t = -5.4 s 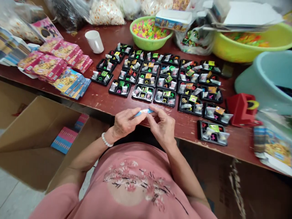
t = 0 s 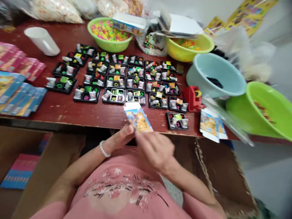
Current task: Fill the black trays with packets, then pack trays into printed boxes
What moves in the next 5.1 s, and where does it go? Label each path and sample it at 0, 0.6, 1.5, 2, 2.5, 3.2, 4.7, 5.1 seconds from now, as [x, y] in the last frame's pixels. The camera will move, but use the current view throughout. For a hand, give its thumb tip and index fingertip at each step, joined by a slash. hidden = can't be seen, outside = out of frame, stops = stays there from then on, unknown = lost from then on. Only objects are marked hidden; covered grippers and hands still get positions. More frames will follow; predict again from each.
blue and orange printed box: [138, 120] [117, 132] [122, 125] [126, 131] [123, 134] [123, 141] [124, 145] [126, 143]
left hand: [131, 127]/[146, 117] [121, 140]/[129, 131] [122, 127]/[120, 123] [119, 123]/[119, 131] [118, 132]/[109, 116] [117, 129]/[118, 132] [122, 137]/[124, 136] [121, 135]/[122, 135]

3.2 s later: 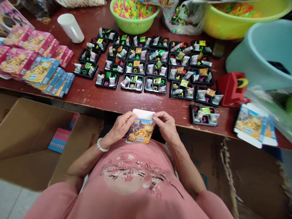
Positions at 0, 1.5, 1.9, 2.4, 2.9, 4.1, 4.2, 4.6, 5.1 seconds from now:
blue and orange printed box: [141, 128] [141, 132] [144, 131] [144, 131] [143, 129] [141, 121] [138, 115] [138, 105] [137, 106]
black tray with packets: [204, 115] [204, 115] [204, 115] [204, 115] [204, 115] [204, 115] [203, 116] [202, 117] [169, 107]
left hand: [136, 117]/[136, 119] [140, 125]/[142, 124] [139, 123]/[140, 123] [140, 122]/[140, 123] [138, 121]/[138, 123] [132, 120]/[139, 112] [128, 115]/[132, 108] [122, 109]/[128, 106] [137, 118]/[134, 96]
right hand: [153, 117]/[153, 116] [160, 123]/[158, 123] unknown

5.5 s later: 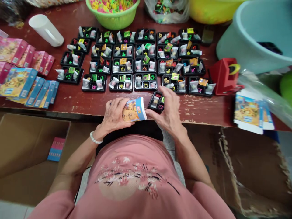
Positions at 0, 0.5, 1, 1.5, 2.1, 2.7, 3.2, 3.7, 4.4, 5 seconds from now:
blue and orange printed box: [131, 111] [130, 107] [131, 105] [131, 107] [132, 109] [121, 126] [123, 132] [125, 133] [124, 136] [126, 105]
black tray with packets: [158, 102] [158, 104] [148, 106] [149, 107] hidden hidden hidden hidden hidden hidden
left hand: [132, 122]/[129, 100] [130, 120]/[128, 95] [133, 118]/[130, 95] [134, 120]/[133, 98] [133, 119]/[134, 98] [121, 128]/[105, 112] [116, 124]/[113, 123] [122, 120]/[121, 119] [123, 128]/[123, 130] [121, 108]/[120, 105]
right hand: [147, 109]/[158, 86] [153, 113]/[162, 92] [145, 117]/[146, 94] [155, 109]/[156, 101] [137, 113]/[140, 106] [129, 124]/[134, 110] [133, 119]/[136, 118] [132, 121]/[137, 120] [132, 127]/[133, 127] [237, 82]/[239, 86]

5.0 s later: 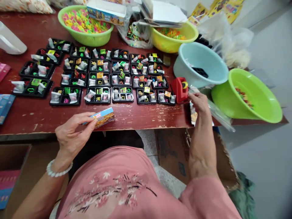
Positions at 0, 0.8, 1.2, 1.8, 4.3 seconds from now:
blue and orange printed box: [101, 117] [102, 115] [99, 115] [103, 115] [28, 104]
white plastic mug: [10, 40] [10, 40] [10, 40] [10, 40] outside
left hand: [97, 121]/[95, 119] [94, 116]/[94, 116] [97, 117]/[97, 114] [99, 121]/[107, 113] outside/[7, 27]
right hand: [187, 94]/[188, 97] [182, 97]/[185, 104] [110, 115]/[113, 110] [102, 116]/[109, 109] [106, 112]/[104, 114]

